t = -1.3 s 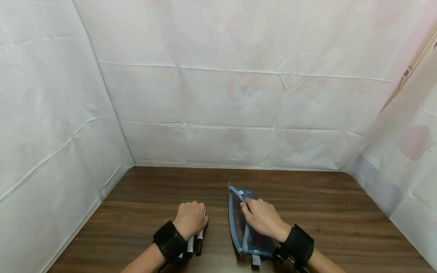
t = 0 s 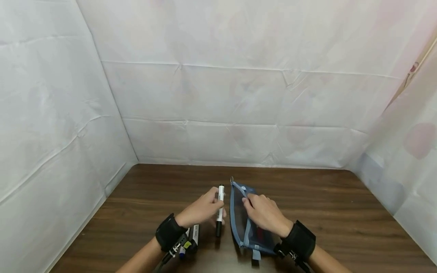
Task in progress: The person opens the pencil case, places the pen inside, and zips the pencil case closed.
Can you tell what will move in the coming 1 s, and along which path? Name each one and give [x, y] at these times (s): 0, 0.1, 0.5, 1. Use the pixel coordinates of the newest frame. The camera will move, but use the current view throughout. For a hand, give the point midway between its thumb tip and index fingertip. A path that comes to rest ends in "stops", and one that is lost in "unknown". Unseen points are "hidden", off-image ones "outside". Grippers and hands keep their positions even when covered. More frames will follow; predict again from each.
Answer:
black-capped marker: [220, 212] [225, 213] [237, 215] [242, 218]
left hand: [223, 201] [228, 203] [239, 205] [244, 209]

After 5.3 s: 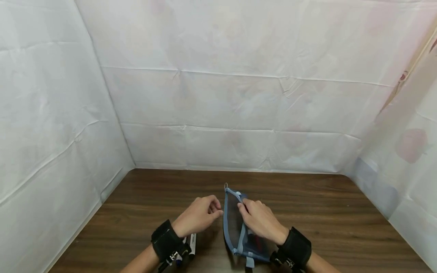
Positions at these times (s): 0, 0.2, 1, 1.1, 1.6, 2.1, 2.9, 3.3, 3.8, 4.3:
black-capped marker: [193, 240] [193, 240] [193, 240] [193, 240] [195, 234] [196, 235] [204, 213] [216, 208] [232, 219] [236, 222]
left hand: [221, 214] [201, 216] [192, 225] [192, 225] [196, 225] [195, 223] [206, 201] [217, 196] [234, 208] [238, 211]

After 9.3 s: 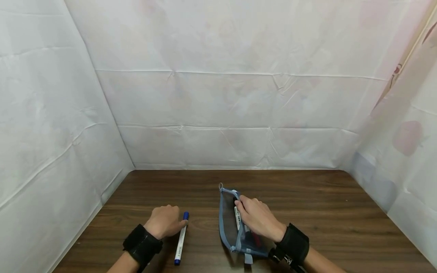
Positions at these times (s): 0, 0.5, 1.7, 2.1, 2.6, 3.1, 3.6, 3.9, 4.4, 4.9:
blue-capped marker: [182, 239] [181, 239] [200, 226] [217, 222] [224, 221] [235, 221] [237, 218] [236, 216] [237, 215] hidden
left hand: [178, 228] [180, 230] [207, 216] [219, 211] [228, 214] [238, 214] [239, 215] stops

